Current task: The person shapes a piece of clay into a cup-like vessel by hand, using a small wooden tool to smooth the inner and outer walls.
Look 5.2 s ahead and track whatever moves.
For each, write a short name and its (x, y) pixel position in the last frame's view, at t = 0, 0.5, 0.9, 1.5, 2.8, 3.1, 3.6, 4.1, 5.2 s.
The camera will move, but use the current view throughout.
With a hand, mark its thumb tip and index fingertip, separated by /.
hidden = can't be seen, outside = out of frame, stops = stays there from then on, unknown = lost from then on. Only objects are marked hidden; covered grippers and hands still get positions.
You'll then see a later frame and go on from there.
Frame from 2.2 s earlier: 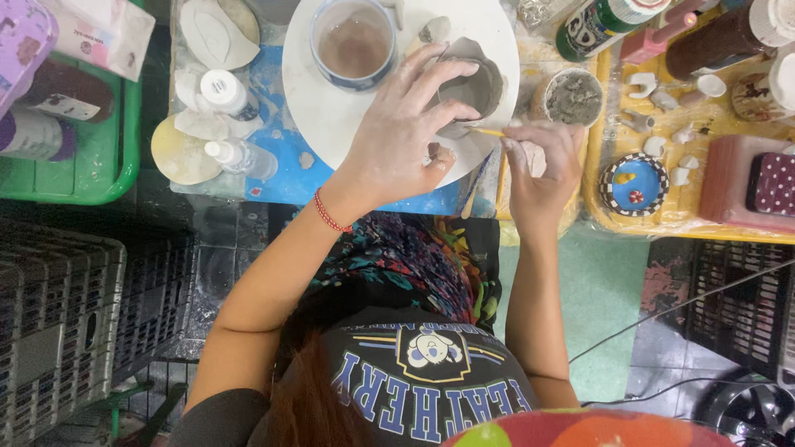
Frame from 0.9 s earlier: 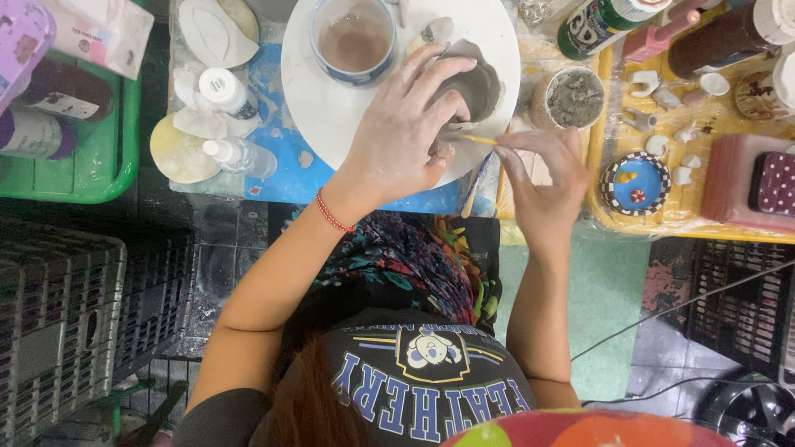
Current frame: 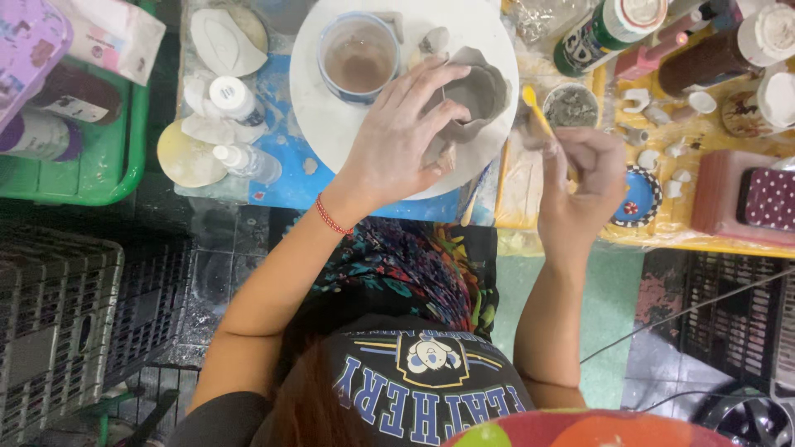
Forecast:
gray clay cup: (476, 94) (465, 89) (456, 85) (471, 83) (477, 82) (479, 78) (480, 73) (481, 63) (480, 72)
thin yellow sculpting tool: (548, 130) (378, 60) (521, 86) (497, 134) (504, 141) (506, 136) (518, 131) (518, 127) (513, 133)
left hand: (445, 152)/(456, 123) (463, 145)/(464, 101) (437, 136)/(446, 115) (438, 125)/(451, 113) (444, 122)/(454, 109) (444, 119)/(461, 107) (451, 116)/(475, 90) (467, 127)/(480, 99) (461, 114)/(483, 103)
right hand: (551, 137)/(567, 130) (390, 50)/(392, 45) (554, 106)/(554, 95) (505, 144)/(513, 139) (509, 149)/(520, 142) (510, 143)/(519, 139) (519, 137)/(529, 132) (525, 132)/(533, 128) (520, 138)/(526, 132)

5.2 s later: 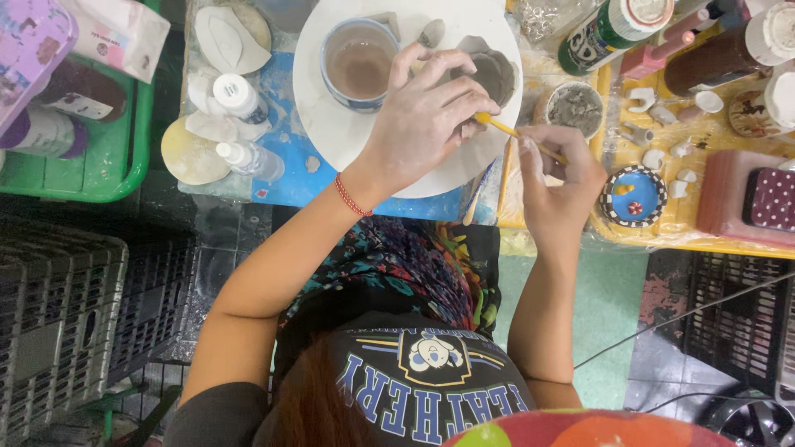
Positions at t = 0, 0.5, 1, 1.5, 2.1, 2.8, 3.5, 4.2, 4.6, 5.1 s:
gray clay cup: (487, 77) (489, 78) (489, 75) (488, 77) (488, 79) (489, 77) (422, 78) stops
thin yellow sculpting tool: (519, 137) (518, 136) (520, 129) (528, 136) (511, 146) (519, 147) (476, 145) (383, 130) (399, 170) (399, 170)
left hand: (468, 118)/(490, 107) (472, 129)/(489, 111) (480, 125)/(492, 108) (477, 125)/(501, 88) (466, 126)/(499, 84) (470, 130)/(499, 90) (429, 148)/(432, 117) (358, 151)/(353, 120) (374, 194)/(341, 176) (405, 173)/(329, 129)
right hand: (525, 141)/(531, 136) (525, 142)/(531, 133) (524, 134)/(529, 127) (532, 142)/(538, 138) (516, 154)/(522, 148) (531, 152)/(533, 148) (506, 167)/(507, 158) (407, 162)/(401, 139) (446, 182)/(461, 161) (445, 188)/(532, 115)

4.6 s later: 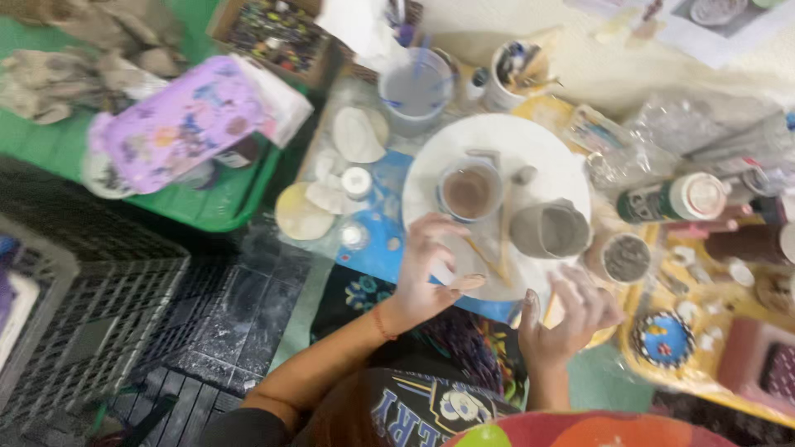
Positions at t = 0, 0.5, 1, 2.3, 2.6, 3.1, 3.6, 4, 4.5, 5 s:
gray clay cup: (551, 230) (551, 230) (608, 256) (660, 271) (640, 279) (540, 302) (495, 307) (509, 280) (534, 277) (548, 282)
thin yellow sculpting tool: (484, 257) (484, 257) (484, 257) (484, 257) (484, 257) (484, 257) (554, 273) (512, 235) (619, 288) (592, 312)
left hand: (472, 286)/(450, 263) (499, 271)/(453, 222) (500, 280)/(461, 233) (539, 268)/(570, 252) (560, 281)/(572, 279) (477, 399)/(521, 308) (464, 396)/(503, 318) (493, 379)/(522, 299) (507, 378)/(534, 305) (513, 378)/(539, 307)
right hand: (530, 288)/(554, 277) (522, 289)/(625, 254) (533, 295)/(630, 267) (530, 318)/(641, 283) (628, 376)/(653, 298) (513, 317)/(529, 293) (557, 301)/(573, 296) (518, 242)/(516, 233) (624, 301)/(650, 298) (585, 335)/(605, 333)

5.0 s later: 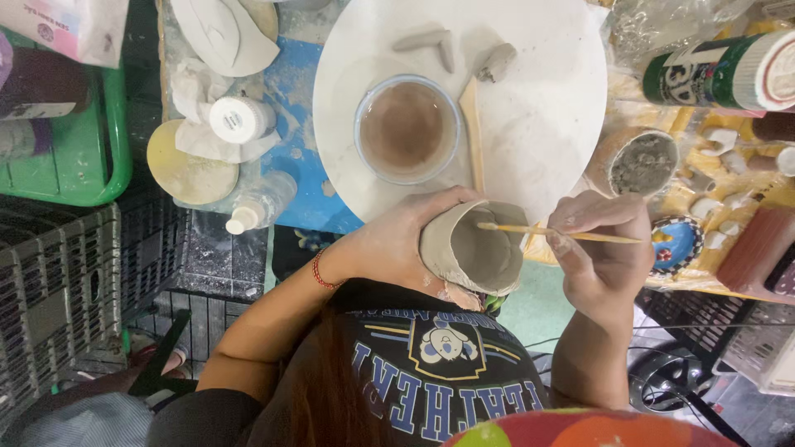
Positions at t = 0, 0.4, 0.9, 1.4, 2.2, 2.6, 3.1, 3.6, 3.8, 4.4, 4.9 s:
thin yellow sculpting tool: (560, 232) (555, 228) (549, 231) (555, 229) (536, 232) (530, 252) (516, 231) (501, 240) (536, 237) (386, 106) (513, 220)
right hand: (552, 230)/(578, 226) (548, 229)/(577, 223) (549, 229)/(584, 225) (564, 224)/(583, 225) (559, 231)/(592, 226) (556, 254)/(574, 247) (549, 229)/(576, 228) (536, 239)/(567, 225) (577, 235)/(602, 227) (460, 112)/(472, 95) (549, 216)/(575, 213)

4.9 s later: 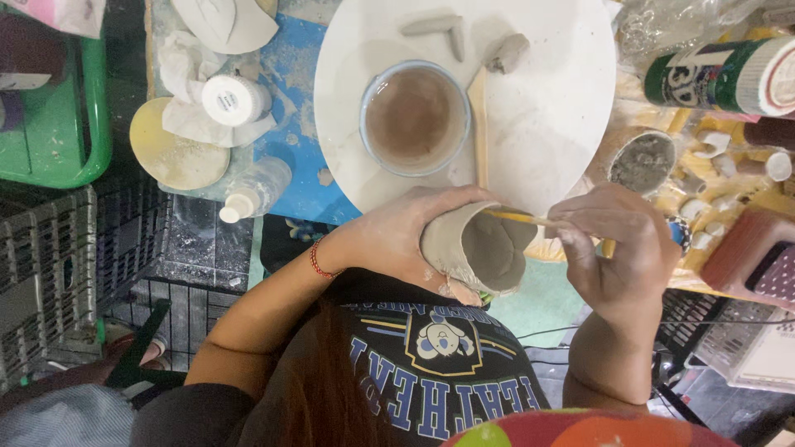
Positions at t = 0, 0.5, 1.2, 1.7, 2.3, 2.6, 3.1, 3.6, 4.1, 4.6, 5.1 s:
gray clay cup: (479, 247) (476, 246) (476, 242) (479, 249) (654, 212) outside (770, 48) (732, 38) (753, 18) (740, 3) (731, 14)
thin yellow sculpting tool: (551, 223) (550, 238) (559, 218) (634, 208) outside outside outside outside outside outside outside
left hand: (465, 307)/(503, 205) (462, 308)/(503, 220) (461, 300)/(500, 206) (456, 304)/(509, 209) (590, 310)/(791, 83) unknown
right hand: (555, 218)/(582, 216) (556, 226)/(583, 222) (566, 211)/(591, 209) (682, 198)/(686, 195) outside outside outside outside outside outside outside

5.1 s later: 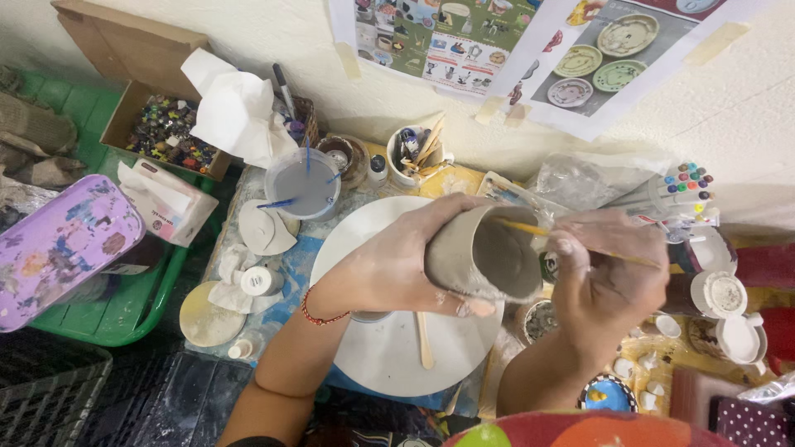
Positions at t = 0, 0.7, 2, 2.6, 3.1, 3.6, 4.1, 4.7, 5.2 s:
gray clay cup: (484, 252) (480, 237) (481, 237) (483, 244) (488, 252) stops
thin yellow sculpting tool: (576, 242) (678, 267) (580, 238) (570, 235) (566, 238) (578, 243) (575, 242) (561, 250) (576, 249)
left hand: (478, 319)/(496, 209) (478, 307)/(486, 192) (481, 301)/(483, 194) (470, 300)/(485, 206) (469, 312)/(496, 208) (466, 312)/(498, 213) (477, 313)/(498, 211) (467, 312)/(501, 218) (469, 311)/(498, 213)
right hand: (568, 229)/(588, 235) (723, 269)/(703, 257) (588, 236)/(612, 232) (573, 230)/(583, 233) (568, 235)/(579, 236) (582, 240)/(592, 239) (577, 234)/(590, 233) (558, 245)/(570, 240) (570, 244)/(582, 240)

